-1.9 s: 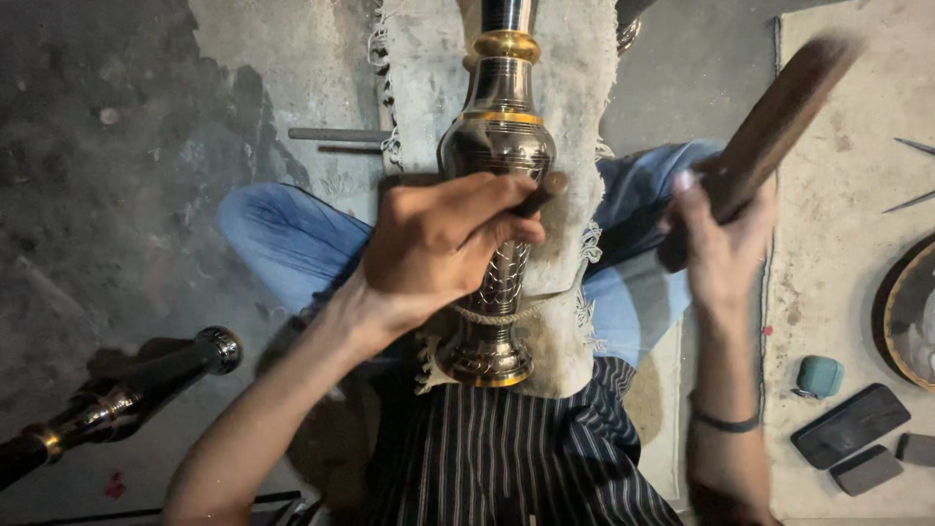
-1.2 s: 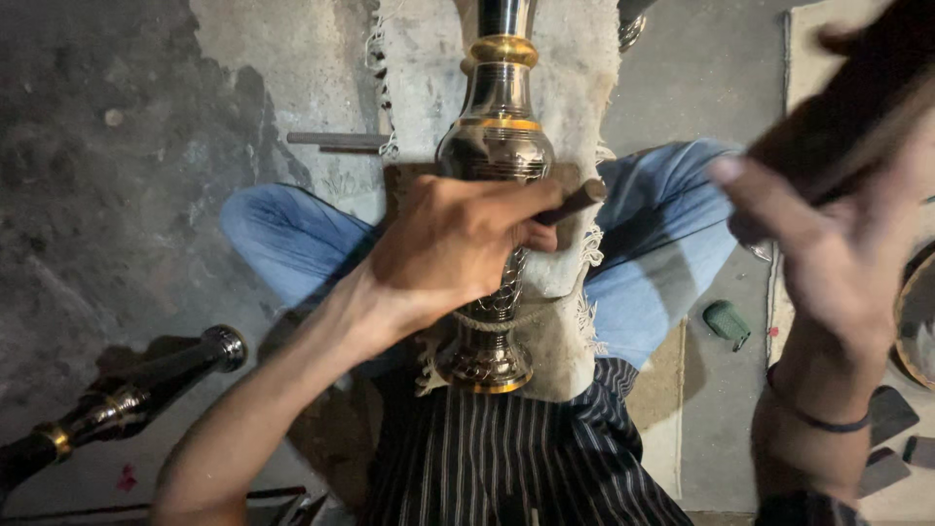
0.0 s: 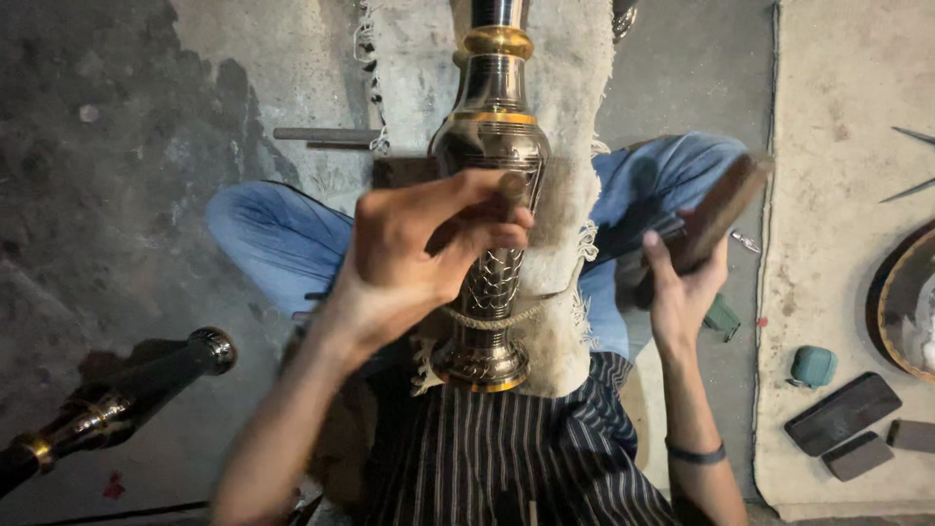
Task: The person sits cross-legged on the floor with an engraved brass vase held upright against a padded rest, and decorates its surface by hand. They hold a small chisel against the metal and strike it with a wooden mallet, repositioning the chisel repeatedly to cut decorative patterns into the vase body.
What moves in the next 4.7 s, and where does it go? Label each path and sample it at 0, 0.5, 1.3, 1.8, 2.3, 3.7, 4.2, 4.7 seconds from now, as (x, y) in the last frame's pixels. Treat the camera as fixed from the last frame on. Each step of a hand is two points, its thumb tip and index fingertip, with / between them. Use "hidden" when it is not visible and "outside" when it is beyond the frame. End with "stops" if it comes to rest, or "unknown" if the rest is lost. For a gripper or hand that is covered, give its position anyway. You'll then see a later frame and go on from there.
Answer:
wooden mallet stick: (710, 222) (835, 121) (697, 169) (620, 178) (685, 164) (576, 172) (620, 157) outside
small metal chisel: (508, 196) (502, 211) (463, 216) (501, 222) (471, 222) (498, 236) (512, 238) (532, 227)
left hand: (517, 217)/(530, 185) (503, 224)/(504, 203) (493, 226)/(482, 215) (487, 223)/(490, 204) (491, 233)/(487, 224) (489, 242)/(500, 238) (499, 243)/(508, 243) (506, 254)/(534, 221)
right hand: (649, 231)/(685, 214) (700, 158)/(719, 114) (646, 194)/(674, 178) (702, 211)/(701, 108) (638, 191)/(676, 179) (686, 158)/(642, 86) (765, 173)/(735, 104) (765, 172)/(825, 65)

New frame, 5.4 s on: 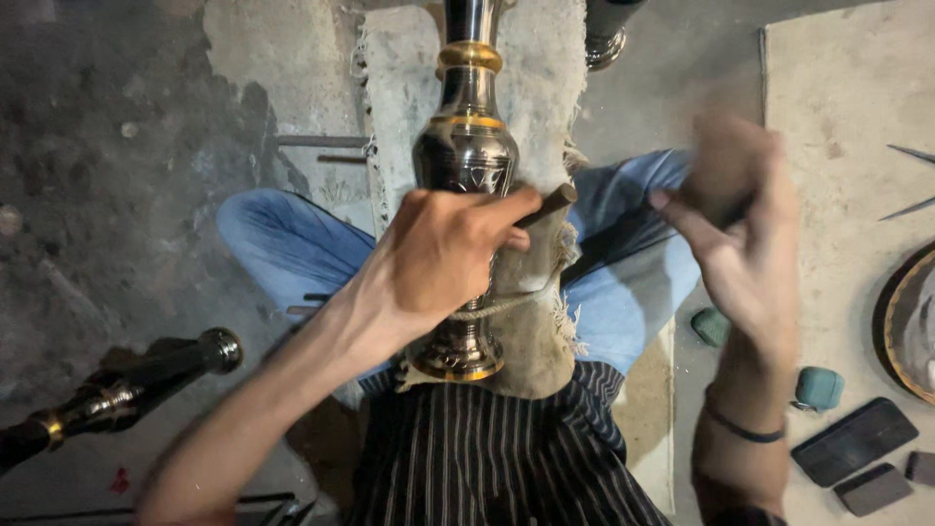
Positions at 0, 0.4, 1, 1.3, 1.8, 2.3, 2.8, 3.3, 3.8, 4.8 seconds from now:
wooden mallet stick: (722, 164) (689, 219) (620, 248) (660, 186) (755, 147) (761, 148) (752, 126) (698, 203) (766, 174) (564, 191)
small metal chisel: (541, 209) (565, 220) (577, 223) (516, 203) (520, 206) (525, 208) (532, 212) (540, 217) (538, 224) (486, 232)
left hand: (489, 220)/(539, 198) (495, 214)/(564, 202) (539, 230)/(597, 213) (495, 227)/(523, 196) (477, 227)/(509, 195) (474, 223)/(514, 200) (484, 230)/(521, 204) (472, 226)/(531, 207) (481, 228)/(532, 212) (465, 251)/(488, 217)
right hand: (654, 213)/(685, 133) (627, 254)/(670, 205) (587, 270)/(623, 235) (601, 222)/(633, 199) (657, 142)/(720, 72) (656, 166)/(728, 75) (638, 194)/(695, 114) (652, 215)/(680, 181) (664, 230)/(694, 169) (626, 187)/(646, 82)

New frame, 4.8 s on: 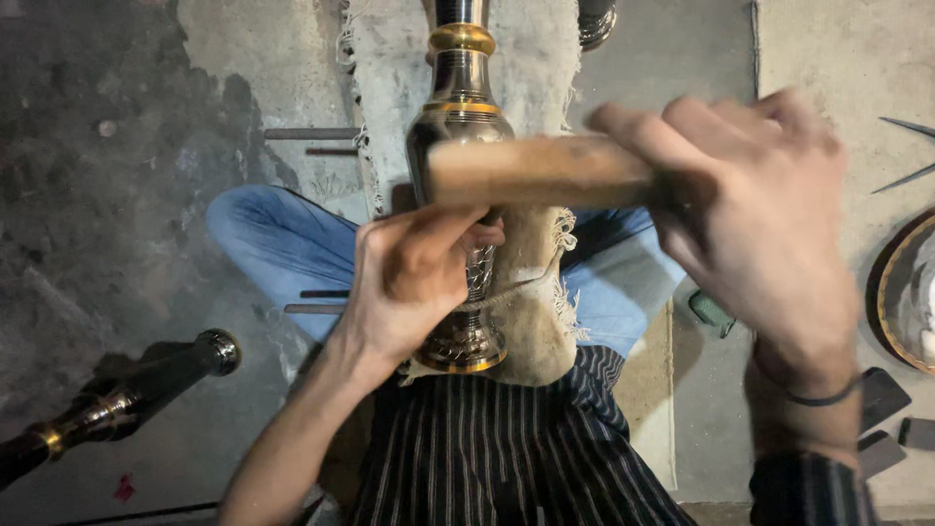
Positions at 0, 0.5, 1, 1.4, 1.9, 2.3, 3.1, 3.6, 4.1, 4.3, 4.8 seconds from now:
wooden mallet stick: (570, 171) (864, 113) (687, 210) (507, 392) (526, 396) (714, 196) outside outside (614, 99) (608, 121) outside
small metal chisel: (486, 218) (399, 213) (300, 165) (327, 169) (340, 131) (353, 108) (388, 103) (421, 91) (466, 127) (477, 143) (373, 94)
left hand: (465, 239)/(487, 202) (432, 224)/(419, 214) (325, 172)/(307, 159) (357, 188)/(342, 164) (374, 163)/(365, 150) (387, 127)/(375, 115) (411, 117)/(397, 116) (423, 116)/(420, 62) (464, 141)/(486, 105) (461, 152)/(487, 130) (393, 117)/(389, 117)
right hand: (634, 164)/(658, 49) (698, 177)/(787, 104) (625, 244)/(641, 246) (551, 405)/(537, 351) (538, 393)/(557, 336) (576, 210)/(615, 179) outside outside (662, 113)/(669, 61) (683, 167)/(656, 70) outside

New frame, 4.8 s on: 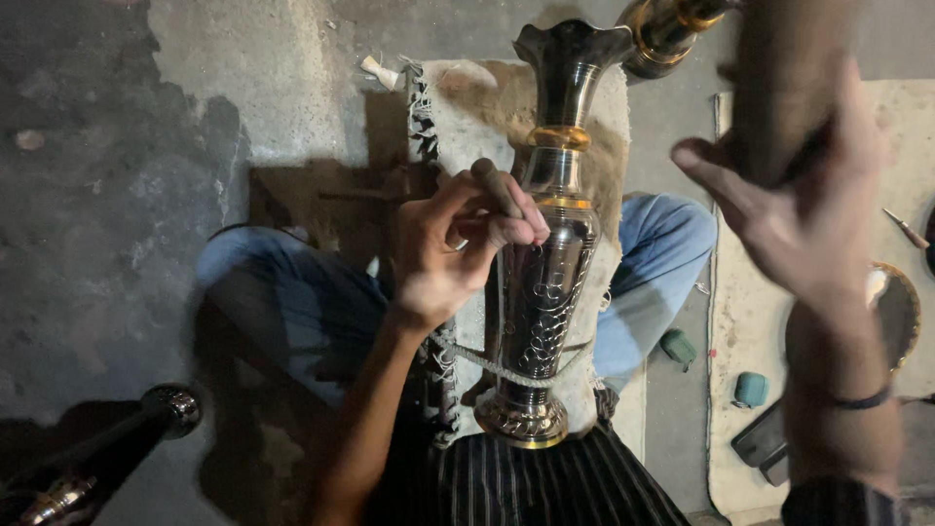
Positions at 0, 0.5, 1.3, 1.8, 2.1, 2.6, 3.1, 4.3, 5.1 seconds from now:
wooden mallet stick: (786, 80) (503, 26) (367, 157) (519, 146) (588, 106) (859, 217) (823, 300) (399, 130) (412, 198)
small metal chisel: (505, 197) (503, 204) (467, 233) (501, 219) (534, 216) (585, 232) (564, 262) (475, 226) (468, 242)
left hand: (525, 221)/(521, 221) (524, 223)/(518, 232) (508, 240)/(486, 234) (524, 238)/(514, 234) (539, 233)/(542, 229) (562, 242)/(586, 210) (558, 263)/(587, 255) (506, 239)/(498, 235) (510, 249)/(489, 246)
right hand: (701, 147)/(757, 51) (648, 97)/(625, 20) (570, 98)/(460, 70) (658, 111)/(531, 68) (699, 138)/(665, 61) (757, 231)/(791, 140) (732, 287)/(797, 269) (584, 105)/(479, 59) (557, 133)/(512, 89)

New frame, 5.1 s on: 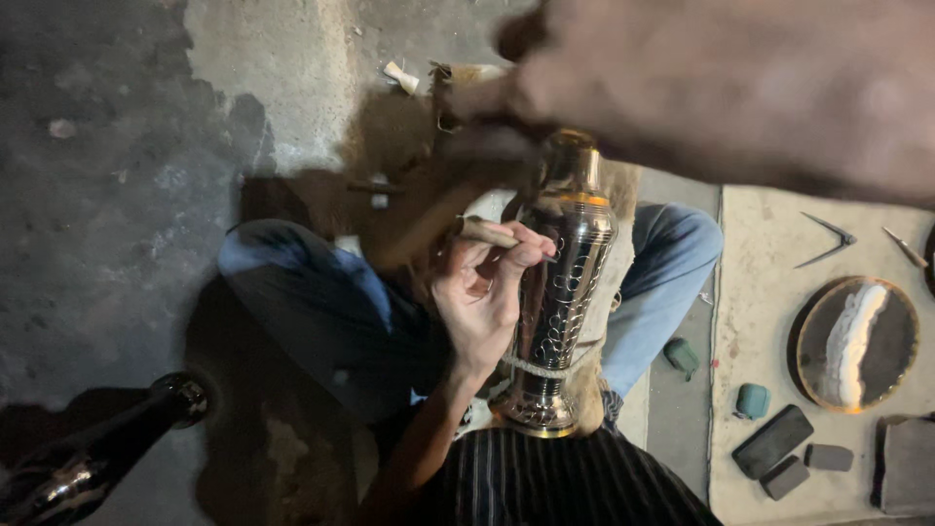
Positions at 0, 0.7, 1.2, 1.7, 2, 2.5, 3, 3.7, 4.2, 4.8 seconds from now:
wooden mallet stick: (446, 190) (472, 46) (577, 160) (705, 209) (830, 278) (724, 294) (772, 166) (442, 144) (437, 179) (419, 122)
small metal chisel: (494, 235) (501, 233) (540, 220) (592, 240) (616, 272) (574, 252) (515, 227) (496, 226) (488, 242) (502, 240)
left hand: (532, 243)/(513, 239) (532, 242)/(523, 240) (552, 235)/(551, 233) (576, 250)/(589, 227) (582, 270)/(634, 260) (565, 251)/(598, 256) (533, 247)/(529, 251) (528, 244)/(518, 238) (521, 248)/(504, 244) (533, 254)/(521, 251)
right hand: (585, 133)/(543, 92) (651, 112)/(613, 36) (674, 144)/(621, 71) (752, 228)/(771, 146) (783, 274)/(882, 243) (704, 316)/(741, 286) (697, 211)/(706, 212) (558, 123)/(529, 95) (537, 123)/(549, 123) (612, 124)/(537, 66)

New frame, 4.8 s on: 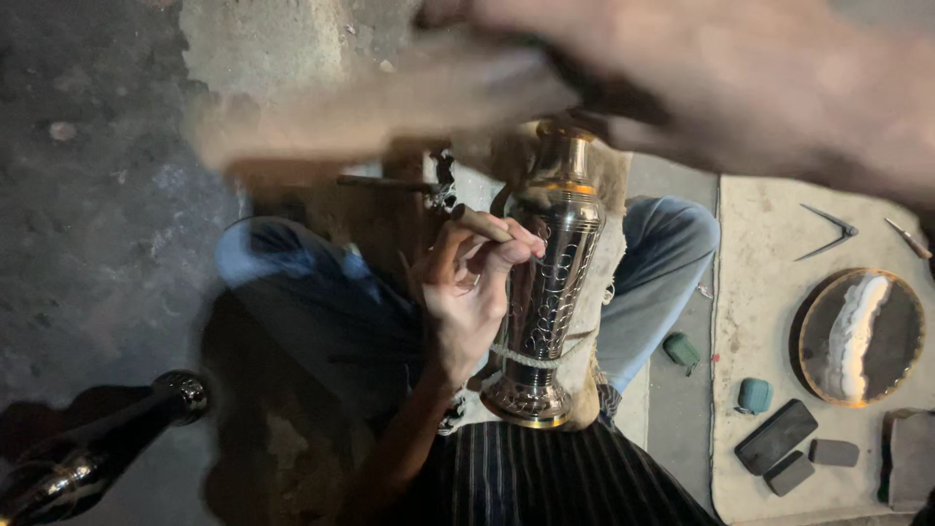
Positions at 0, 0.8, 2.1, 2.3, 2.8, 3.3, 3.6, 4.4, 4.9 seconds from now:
wooden mallet stick: (402, 110) (587, 157) (705, 270) (689, 277) (628, 119) (568, 72) (462, 180) (421, 190) (430, 98)
small metal chisel: (489, 228) (540, 218) (499, 205) (463, 181) (503, 221) (499, 228) (483, 236) (482, 248) (496, 243)
left hand: (521, 242)/(508, 238) (548, 233)/(548, 229) (526, 205)/(547, 208) (496, 209)/(493, 192) (523, 240)/(517, 244) (519, 243)/(516, 238) (514, 251)/(500, 241) (518, 258)/(503, 248) (526, 256)/(519, 254)
right hand: (593, 108)/(517, 51) (672, 149)/(618, 77) (690, 306)/(722, 276) (645, 275)/(658, 269) (688, 142)/(701, 70) (588, 135)/(543, 65) (558, 137)/(513, 75) (563, 136)/(537, 130) (617, 127)/(518, 73)

